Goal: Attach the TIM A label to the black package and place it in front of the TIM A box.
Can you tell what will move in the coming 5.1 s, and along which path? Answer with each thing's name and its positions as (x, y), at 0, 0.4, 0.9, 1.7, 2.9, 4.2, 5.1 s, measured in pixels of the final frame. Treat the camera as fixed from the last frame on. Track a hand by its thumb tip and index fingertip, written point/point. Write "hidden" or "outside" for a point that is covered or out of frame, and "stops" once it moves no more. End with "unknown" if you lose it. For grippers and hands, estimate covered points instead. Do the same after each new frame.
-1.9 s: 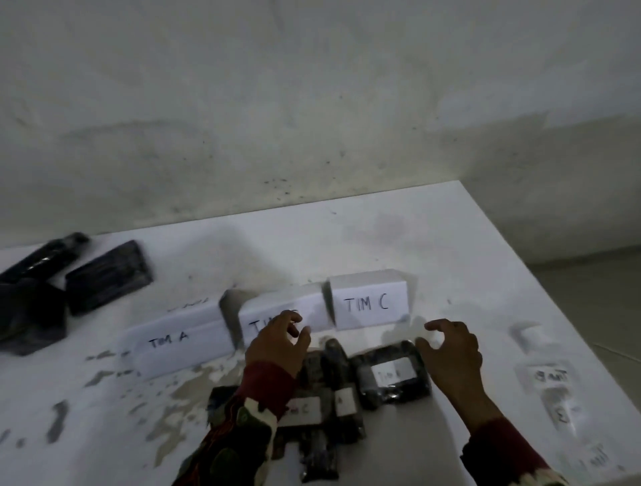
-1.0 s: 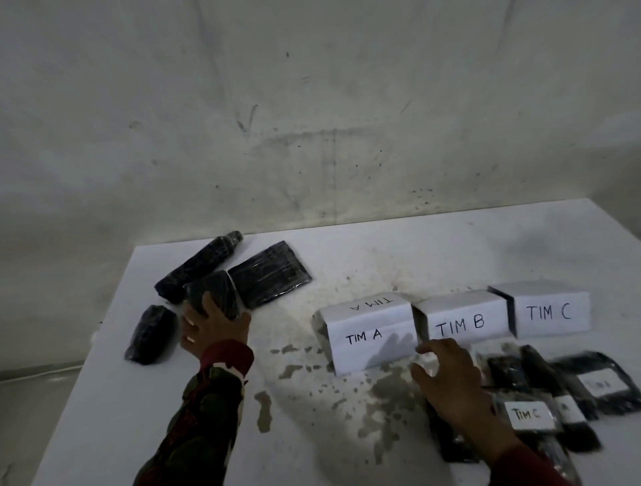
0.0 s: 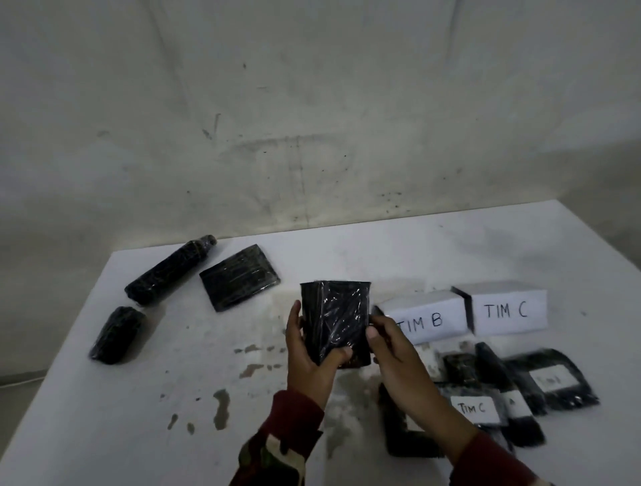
black wrapped box-shaped package: (335, 321) (525, 307) outside outside outside outside outside
white TIM A label: outside outside outside outside outside (595, 326) (600, 324)
left hand: (348, 352)/(305, 298) (472, 331)/(424, 286) (636, 354)/(585, 289) (627, 338)/(612, 329) (608, 324)/(573, 316) (582, 306)/(539, 298) (597, 307)/(531, 291)
right hand: (363, 326)/(354, 318) (485, 315)/(480, 307) (640, 328)/(634, 310) outside outside (594, 318)/(600, 319) (598, 316)/(616, 314)

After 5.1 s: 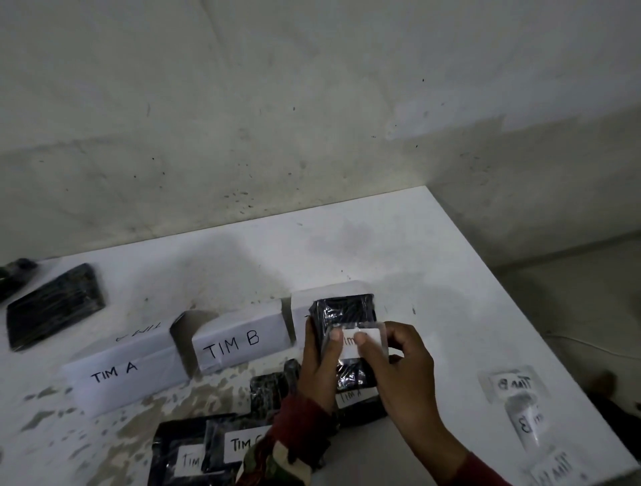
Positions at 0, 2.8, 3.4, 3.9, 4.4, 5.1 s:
black wrapped box-shaped package: (346, 341) (313, 343) (287, 372) (165, 426) (106, 458) (108, 445)
white TIM A label: (359, 343) (316, 345) (286, 375) (160, 427) (94, 460) (89, 462)
right hand: (356, 334)/(367, 332) (342, 316)/(334, 321) (293, 362)/(301, 356) (160, 414)/(180, 403) (107, 439)/(126, 433) (37, 352)/(54, 339)

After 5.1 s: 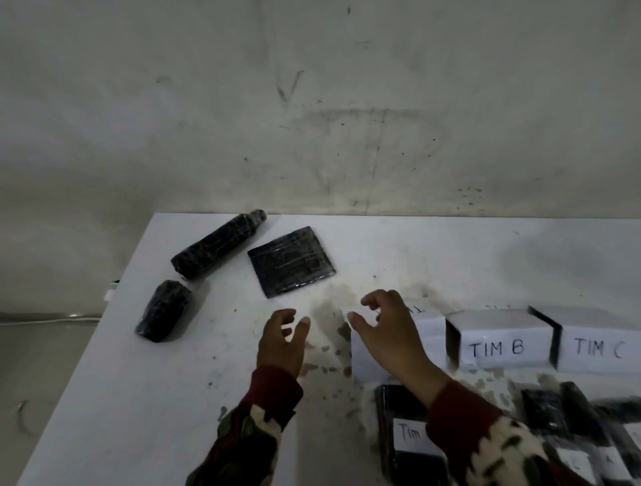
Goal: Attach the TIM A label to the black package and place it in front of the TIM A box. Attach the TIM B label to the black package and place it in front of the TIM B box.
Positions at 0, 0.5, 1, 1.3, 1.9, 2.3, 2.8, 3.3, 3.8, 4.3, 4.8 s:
flat black wrapped package: (291, 262) (287, 259) (294, 255) (353, 271) (634, 341) outside outside outside outside outside outside
left hand: (304, 316)/(297, 310) (277, 272)/(256, 269) (274, 267)/(260, 253) (326, 284)/(310, 268) outside outside outside outside outside outside outside
right hand: (349, 310)/(357, 301) (309, 266)/(322, 257) (323, 260)/(329, 251) (400, 276)/(398, 263) outside outside outside outside outside outside outside

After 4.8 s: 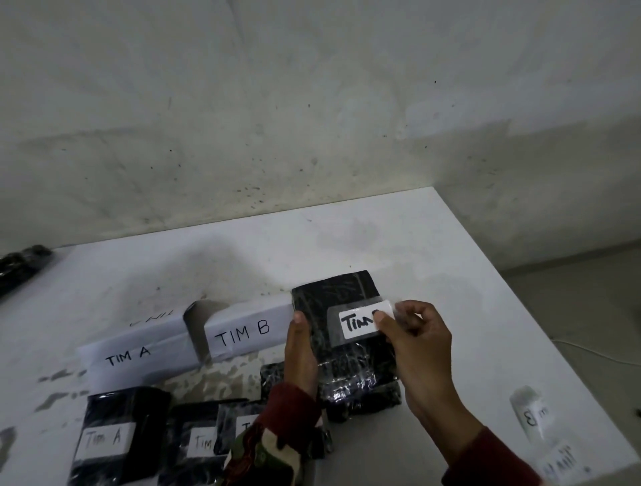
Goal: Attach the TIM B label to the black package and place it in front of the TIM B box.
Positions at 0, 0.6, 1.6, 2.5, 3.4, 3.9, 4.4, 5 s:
flat black wrapped package: (344, 334) (337, 335) (333, 342) (332, 339) (330, 346) (349, 391) (361, 414) (370, 414)
white TIM B label: (365, 320) (351, 329) (339, 340) (337, 341) (333, 339) (354, 383) (365, 405) (369, 406)
left hand: (298, 304)/(326, 300) (332, 323)/(324, 310) (314, 317)/(314, 311) (323, 314)/(318, 314) (321, 341)/(310, 317) (315, 366)/(324, 370) (337, 392)/(311, 344) (348, 365)/(342, 343)
right hand: (373, 313)/(390, 306) (355, 321)/(374, 316) (344, 315)/(362, 310) (340, 311)/(362, 307) (362, 330)/(353, 312) (369, 355)/(369, 353) (374, 388)/(388, 365) (383, 377)/(396, 356)

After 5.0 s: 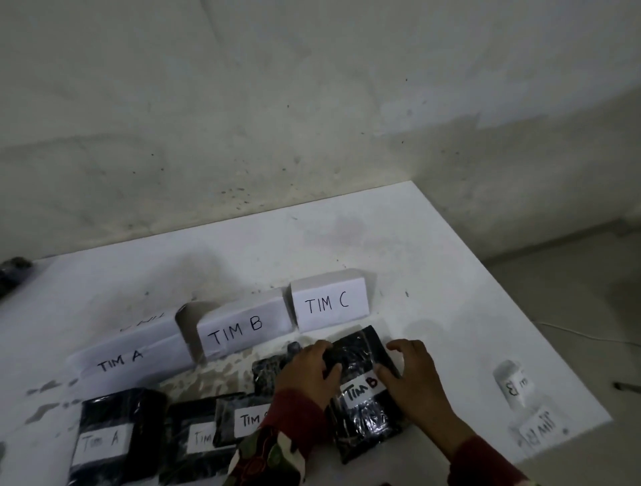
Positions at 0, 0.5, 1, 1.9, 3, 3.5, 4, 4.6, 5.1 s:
black wrapped bottle-shaped package: (13, 275) (13, 275) (13, 275) outside (237, 320) (387, 351) (392, 354) (387, 349) (378, 344)
white TIM B label: (515, 386) (515, 386) (515, 386) (515, 386) (515, 386) (515, 386) (514, 377) (514, 368) (440, 313)
left hand: (340, 352)/(333, 332) (187, 330)/(182, 321) outside outside (232, 309)/(209, 283) (399, 339)/(384, 317) (406, 343)/(390, 322) (403, 338)/(383, 313) (390, 331)/(369, 308)
right hand: (374, 361)/(385, 341) (214, 333)/(223, 316) (50, 330)/(65, 309) (25, 297)/(42, 278) (224, 291)/(228, 285) (406, 333)/(402, 319) (514, 386)/(525, 362) (517, 374)/(517, 379) (422, 338)/(443, 312)

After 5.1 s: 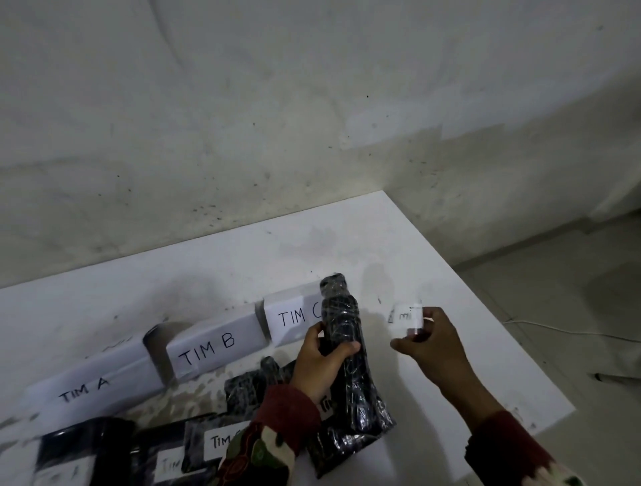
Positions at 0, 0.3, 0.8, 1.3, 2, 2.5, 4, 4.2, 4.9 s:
black wrapped bottle-shaped package: (350, 353) (334, 349) (321, 334) (311, 329) (300, 334) (298, 319) (294, 335) (297, 334) (297, 330)
white TIM B label: (406, 318) (381, 313) (351, 322) (344, 321) (366, 311) (328, 324) (321, 313) (309, 319) (312, 324)
left hand: (357, 339)/(337, 317) (342, 336)/(323, 315) (329, 325)/(310, 303) (314, 323)/(305, 302) (294, 321)/(300, 307) (307, 318)/(288, 284) (284, 323)/(280, 299) (289, 312)/(293, 298) (302, 321)/(278, 287)
right hand: (389, 344)/(408, 316) (367, 321)/(374, 321) (340, 338)/(343, 342) (344, 326)/(345, 333) (368, 306)/(372, 301) (319, 332)/(320, 316) (332, 302)/(330, 318) (314, 312)/(328, 332) (306, 319)/(325, 331)

